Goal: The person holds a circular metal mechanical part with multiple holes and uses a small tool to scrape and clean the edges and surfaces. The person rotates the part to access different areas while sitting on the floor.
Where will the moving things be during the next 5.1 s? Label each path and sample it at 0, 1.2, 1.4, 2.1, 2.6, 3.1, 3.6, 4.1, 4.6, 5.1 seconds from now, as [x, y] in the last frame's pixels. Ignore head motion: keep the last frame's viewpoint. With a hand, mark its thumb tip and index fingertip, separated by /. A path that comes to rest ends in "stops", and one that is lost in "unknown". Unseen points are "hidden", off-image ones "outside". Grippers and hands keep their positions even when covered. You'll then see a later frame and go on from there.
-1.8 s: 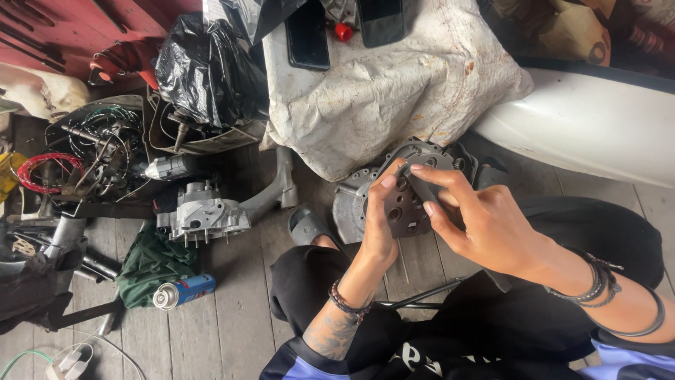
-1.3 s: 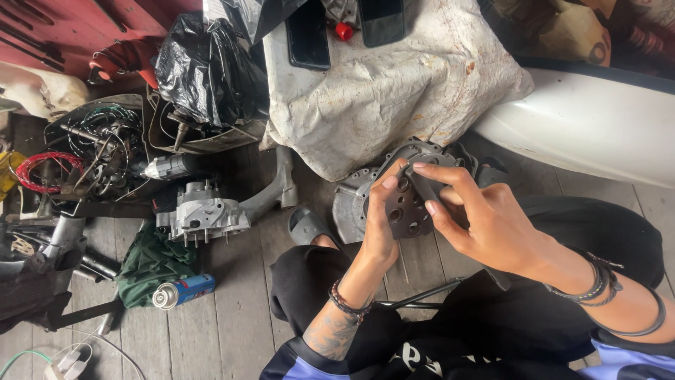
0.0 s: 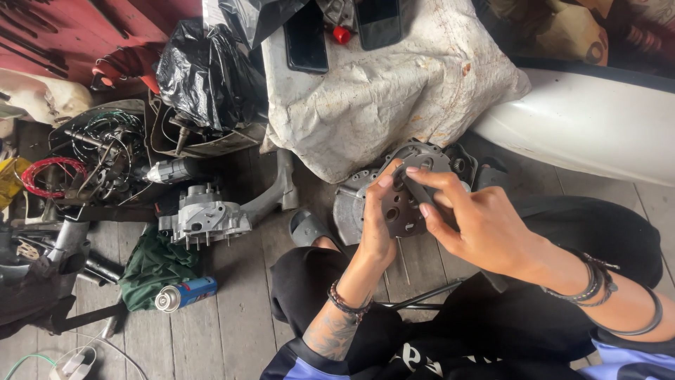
left hand: [392, 173]/[421, 177] [388, 174]/[405, 157] stops
right hand: [428, 203]/[413, 176] [424, 209]/[404, 185] [421, 211]/[401, 187] [423, 211]/[404, 186] [426, 203]/[409, 176] [424, 213]/[404, 188] [426, 203]/[411, 176] [422, 210]/[404, 185] [422, 207]/[407, 182] [423, 208]/[408, 179]

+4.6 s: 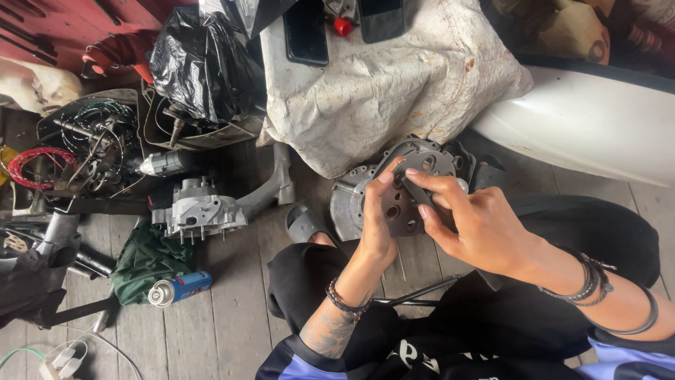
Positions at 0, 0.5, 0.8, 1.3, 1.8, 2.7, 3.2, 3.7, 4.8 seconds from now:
round metal plate with holes: [417, 192] [417, 193] [417, 193] [414, 192] [418, 190] [425, 207] [430, 196] [429, 190] [426, 190]
flat dark scraper tool: [424, 199] [425, 199] [427, 196] [422, 204] [425, 202] [477, 204] [441, 215] [446, 192] [445, 190]
left hand: [385, 174]/[403, 157] [386, 172]/[403, 157] [387, 171]/[407, 154] [383, 169]/[401, 153] [388, 169]/[405, 153] [402, 182]/[420, 178] [402, 178]/[414, 190] [425, 163]/[447, 150] [423, 162]/[439, 164]
right hand: [425, 205]/[410, 179] [426, 206]/[412, 176] [430, 202]/[415, 174] [422, 209]/[405, 183] [423, 208]/[406, 179] [474, 210]/[457, 182] [417, 232]/[427, 207] [421, 217]/[441, 187] [419, 221]/[433, 189]

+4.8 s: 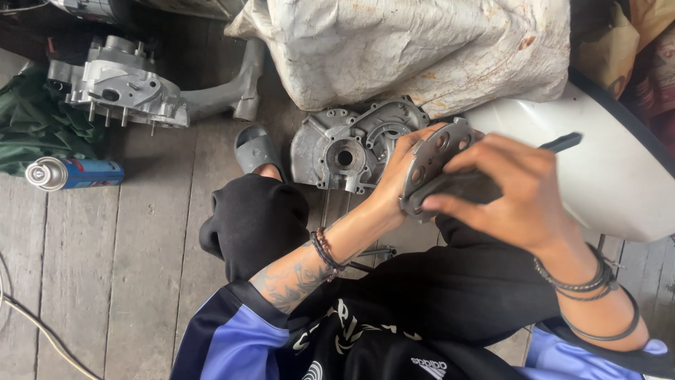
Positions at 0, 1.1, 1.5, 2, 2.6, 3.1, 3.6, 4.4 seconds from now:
flat dark scraper tool: [469, 180] [478, 181] [490, 180] [499, 170] [500, 176] [479, 194] [489, 184] [472, 198]
left hand: [452, 137]/[465, 146] [457, 144]/[476, 145] [466, 128]/[470, 156] [466, 135]/[477, 149] [461, 150]/[474, 151] [476, 147]/[477, 137] [448, 132]/[458, 130] [462, 132]/[472, 148]
right hand: [424, 204]/[454, 173] [428, 201]/[461, 176] [437, 186]/[466, 170] [442, 176]/[473, 161] [442, 180]/[473, 167] [422, 202]/[451, 185] [431, 187]/[463, 170] [419, 206]/[446, 187]

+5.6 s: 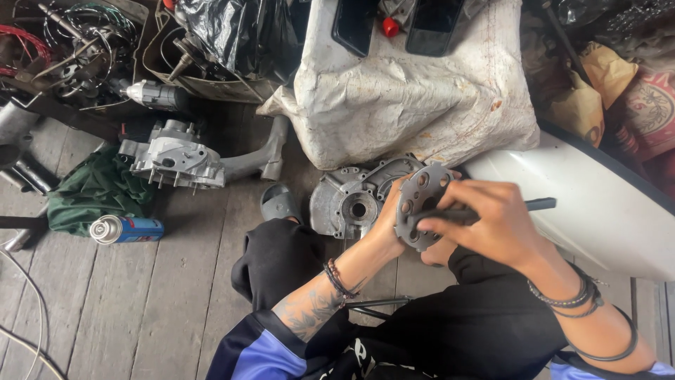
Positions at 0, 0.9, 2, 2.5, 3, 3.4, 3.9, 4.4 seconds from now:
right hand: [421, 224]/[441, 209] [414, 238]/[436, 224] [422, 227]/[443, 210] [416, 235]/[437, 220] [422, 229]/[443, 214] [428, 221]/[449, 208] [419, 234]/[440, 219] [425, 222]/[448, 209]

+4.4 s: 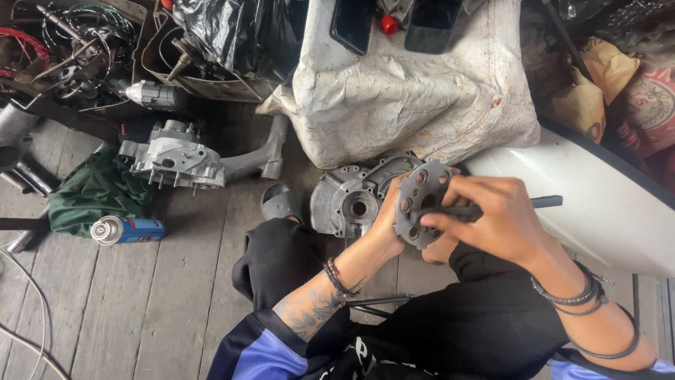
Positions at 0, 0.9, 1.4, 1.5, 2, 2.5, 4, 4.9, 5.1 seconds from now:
flat dark scraper tool: [468, 212] [458, 225] [467, 216] [464, 216] [461, 222] [469, 211] [458, 225] [469, 213] [464, 220]
left hand: [449, 168]/[456, 173] [448, 171]/[459, 181] [449, 172]/[456, 180] [454, 175]/[461, 184] [450, 173]/[458, 184] [445, 185]/[455, 178] stops
right hand: [425, 221]/[448, 208] [417, 235]/[439, 222] [423, 227]/[447, 213] [422, 226]/[445, 213] [415, 236]/[440, 219] [421, 223]/[454, 212] [413, 241]/[447, 224] [422, 223]/[456, 213] [417, 236]/[450, 220]

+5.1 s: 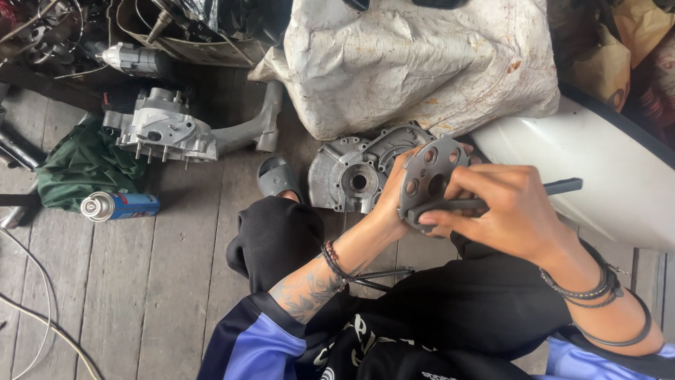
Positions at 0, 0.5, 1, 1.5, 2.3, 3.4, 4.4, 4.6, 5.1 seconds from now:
round metal plate with holes: [435, 183] [434, 183] [433, 183] [434, 185] [434, 184] [437, 192] [454, 181] [459, 182] [462, 187]
flat dark scraper tool: [474, 204] [477, 200] [480, 198] [473, 205] [482, 194] [480, 216] [462, 218] [462, 225] [467, 219]
left hand: [453, 161]/[469, 154] [460, 173]/[465, 157] [464, 191]/[465, 160] [453, 159]/[469, 155] [458, 168]/[467, 161] [459, 165]/[476, 161] [462, 153]/[481, 155] [463, 146]/[486, 153] [476, 153]/[493, 161]
right hand: [421, 221]/[459, 203] [424, 214]/[460, 200] [427, 211]/[465, 199] [421, 221]/[457, 206] [430, 206]/[464, 195] [430, 226]/[467, 211] [442, 206]/[461, 213] [442, 211]/[458, 215] [451, 206]/[466, 215]

